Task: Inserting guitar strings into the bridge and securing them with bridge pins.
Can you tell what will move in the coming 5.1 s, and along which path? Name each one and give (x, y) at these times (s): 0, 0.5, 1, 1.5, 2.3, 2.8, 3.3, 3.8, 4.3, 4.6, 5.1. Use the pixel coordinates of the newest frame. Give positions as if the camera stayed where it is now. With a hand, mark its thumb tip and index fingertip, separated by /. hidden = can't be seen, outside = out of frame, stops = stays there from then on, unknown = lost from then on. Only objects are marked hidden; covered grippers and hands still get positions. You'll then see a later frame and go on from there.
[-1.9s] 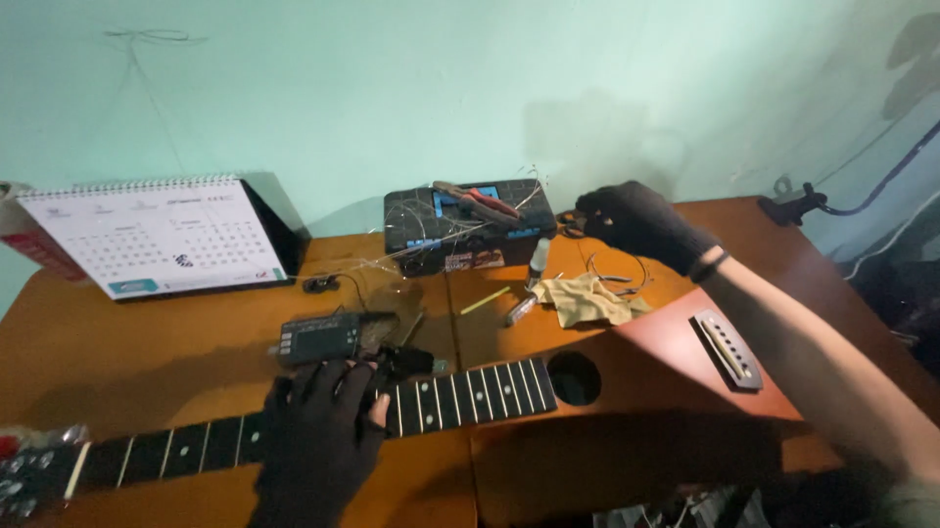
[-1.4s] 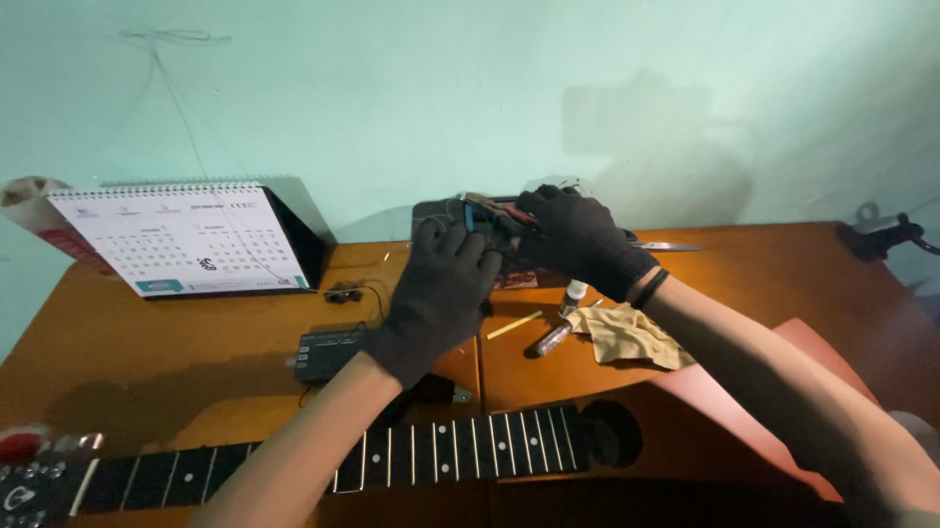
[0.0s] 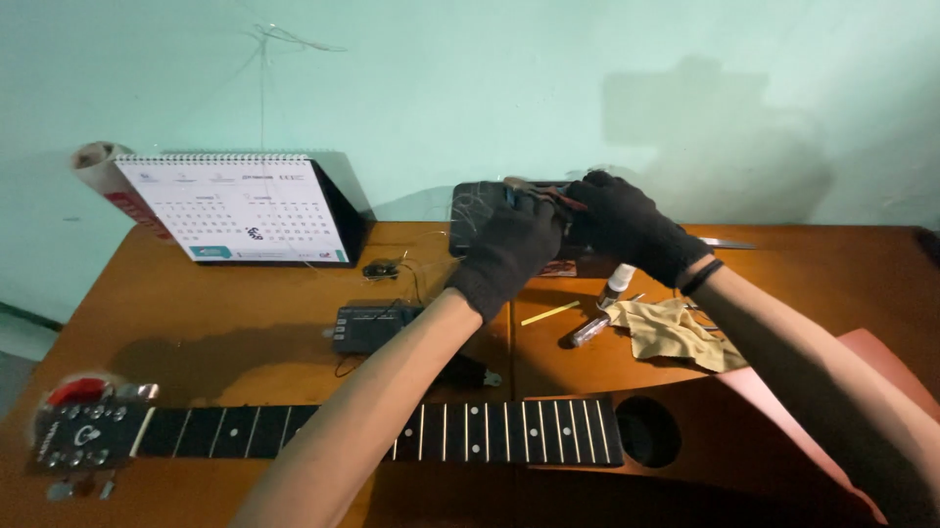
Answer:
red-handled pliers: (546, 194) (586, 151) (820, 88) (682, 171) (683, 195) (599, 202) (614, 190) (714, 210) (580, 195) (554, 199) (593, 202)
bundle of guitar strings: (477, 223) (492, 223) (505, 222) (514, 215) (516, 205) (376, 98) (303, 72) (350, 105) (404, 168) (407, 203) (577, 282)
left hand: (524, 238)/(537, 221) (535, 243)/(538, 231) (532, 229)/(535, 217) (571, 218)/(547, 209) (541, 191)/(541, 199) (369, 25)/(395, 54) outside (335, 27)/(363, 27) (424, 87)/(442, 113) (452, 112)/(468, 122) (609, 269)/(611, 261)
right hand: (567, 230)/(565, 192) (604, 149)/(591, 164) (844, 113)/(798, 101) (698, 188)/(666, 180) (711, 220)/(681, 188) (628, 225)/(624, 197) (630, 211)/(633, 198) (740, 232)/(742, 237) (620, 218)/(607, 193) (577, 234)/(573, 181) (697, 256)/(690, 255)

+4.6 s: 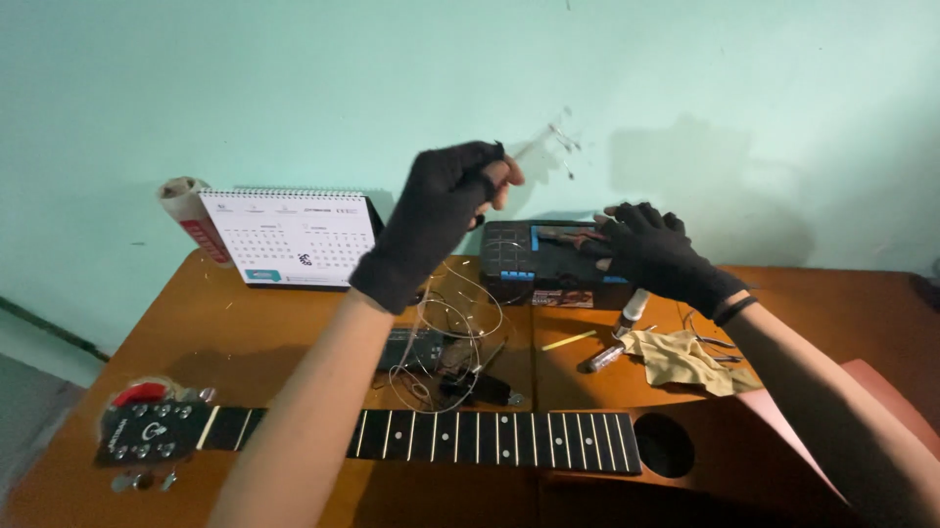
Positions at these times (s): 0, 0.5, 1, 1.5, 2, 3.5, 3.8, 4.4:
red-handled pliers: (582, 239) (621, 238) stops
bundle of guitar strings: (470, 235) (601, 311) (600, 301) (625, 321) (611, 307) (630, 307) (609, 252) (626, 196)
left hand: (509, 166)/(521, 174) (630, 300)/(632, 294) (615, 301)/(617, 290) (635, 318)/(637, 340) (619, 294)/(632, 296) (633, 308)/(651, 303) (618, 246)/(634, 252) (629, 175)/(655, 179)
right hand: (599, 272)/(596, 226) (709, 290)/(703, 291) (673, 326)/(656, 316) (670, 347)/(669, 277) (656, 345)/(654, 298) (695, 314)/(684, 305) (693, 316)/(675, 304) (695, 194)/(739, 107)

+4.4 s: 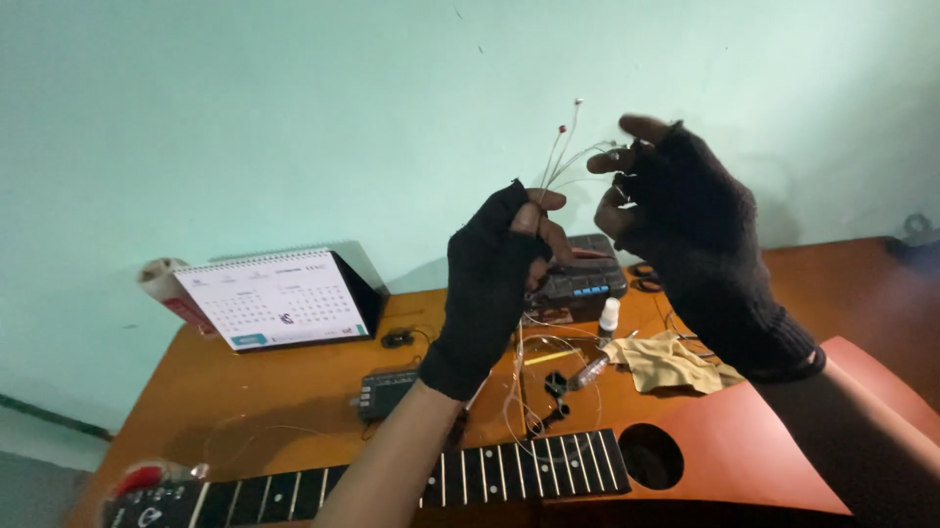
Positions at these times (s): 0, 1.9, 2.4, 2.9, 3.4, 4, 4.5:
bundle of guitar strings: (535, 227) hidden (579, 274) (576, 272) (445, 271) (441, 285) (440, 285)
right hand: (599, 215)/(619, 131) (719, 343)/(709, 341) (651, 247)/(632, 213) (693, 194)/(645, 200) (596, 338)/(565, 327) (551, 335)/(529, 307) (551, 354)/(531, 316)

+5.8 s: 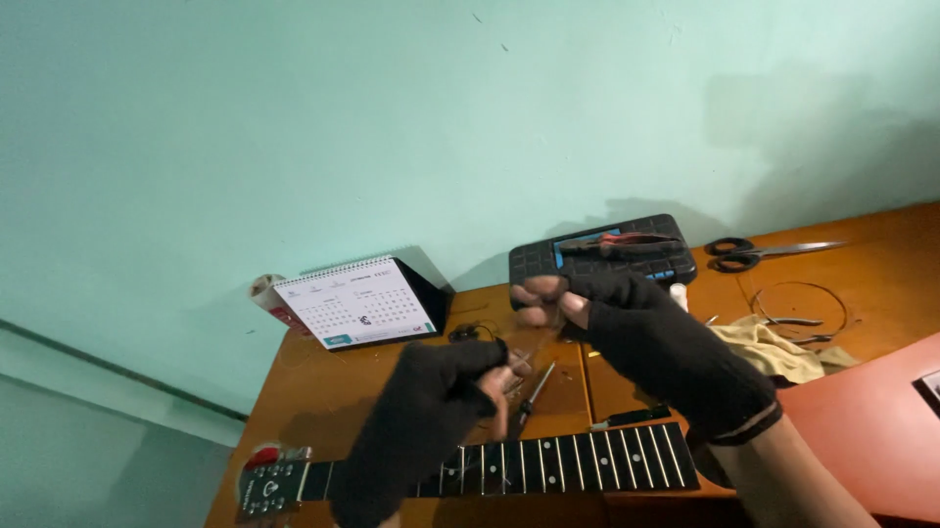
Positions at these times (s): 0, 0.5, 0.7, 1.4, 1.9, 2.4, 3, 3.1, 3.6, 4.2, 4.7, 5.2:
bundle of guitar strings: (521, 359) (482, 335) (486, 332) (479, 306) (556, 286) (838, 335) outside outside (923, 394) (858, 372) (828, 366) (826, 365)
left hand: (507, 370)/(512, 412) (481, 338)/(458, 395) (482, 337)/(460, 393) (512, 312)/(526, 297) (512, 279)/(497, 287) (826, 346)/(849, 346) outside outside (913, 415)/outside outside outside outside
right hand: (564, 300)/(522, 284) (546, 292)/(515, 253) (548, 296)/(515, 260) (564, 279)/(531, 260) (688, 248)/(676, 248) (925, 359)/(938, 334) outside outside outside outside outside outside

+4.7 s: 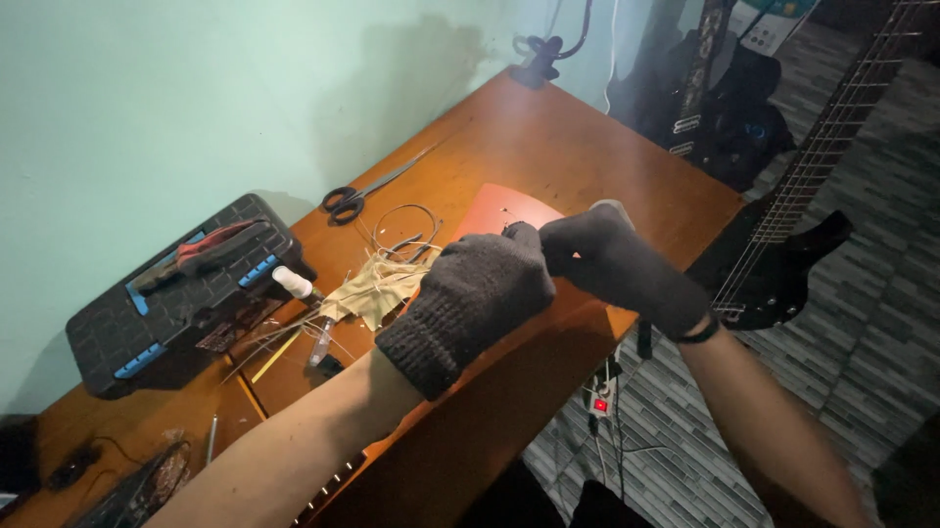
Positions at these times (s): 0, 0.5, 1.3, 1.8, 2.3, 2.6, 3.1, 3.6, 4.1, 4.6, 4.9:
white bridge pin: hidden hidden hidden (593, 202) (552, 247) (533, 264) (534, 267) (533, 264) (542, 263) (531, 266) hidden
left hand: (523, 262)/(505, 243) (508, 263)/(502, 241) (513, 286)/(498, 260) (518, 282)/(499, 271) (519, 282)/(499, 265) (514, 290)/(497, 271) (528, 285)/(504, 276) (533, 275)/(513, 265) (522, 286)/(512, 275) (525, 286)/(506, 268) (529, 304)/(512, 288)
right hand: (544, 265)/(531, 261) (546, 258)/(533, 251) (613, 218)/(616, 230) (592, 199)/(582, 185) (555, 237)/(546, 244) (536, 260)/(541, 261) (533, 262)/(528, 260) (544, 260)/(549, 264) (550, 263)/(542, 258) (534, 265)/(526, 264) (545, 274)/(529, 274)

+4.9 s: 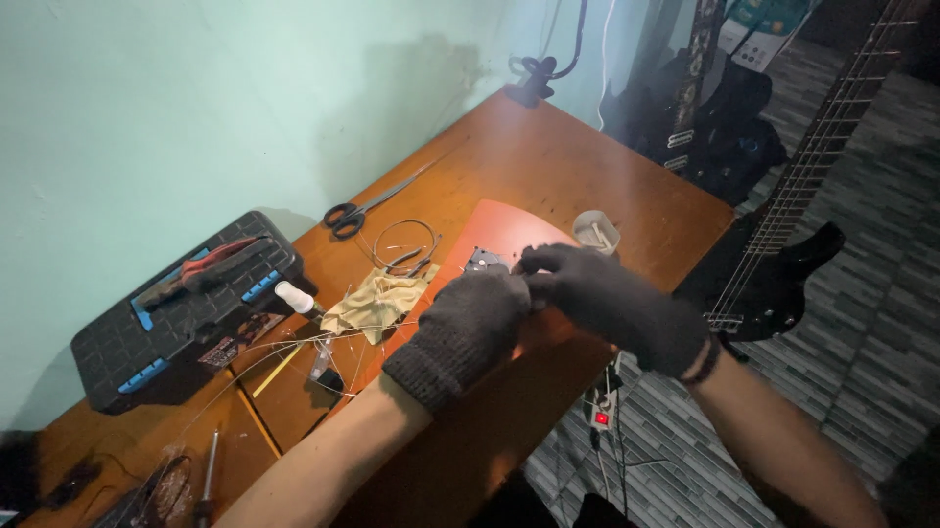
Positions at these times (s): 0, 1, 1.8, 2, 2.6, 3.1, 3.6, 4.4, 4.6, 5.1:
bundle of guitar strings: (419, 305) (433, 275) (488, 284) (485, 286) (470, 276) (485, 278) (483, 270) (486, 277) (487, 272) (467, 258)
left hand: (525, 320)/(508, 303) (510, 306)/(498, 294) (476, 300)/(490, 295) (467, 304)/(490, 291) (473, 274)/(491, 282) (469, 287)/(493, 265) (472, 289)/(491, 288) (474, 289)/(497, 283) (477, 299)/(501, 288) (472, 292)/(502, 281)
right hand: (540, 290)/(524, 290) (527, 332)/(517, 306) (511, 274)/(507, 254) (512, 262)/(504, 228) (515, 251)/(507, 238) (513, 259)/(509, 257) (506, 235)/(504, 245) (513, 244)/(503, 245) (499, 249)/(501, 246) (486, 236)/(473, 239)

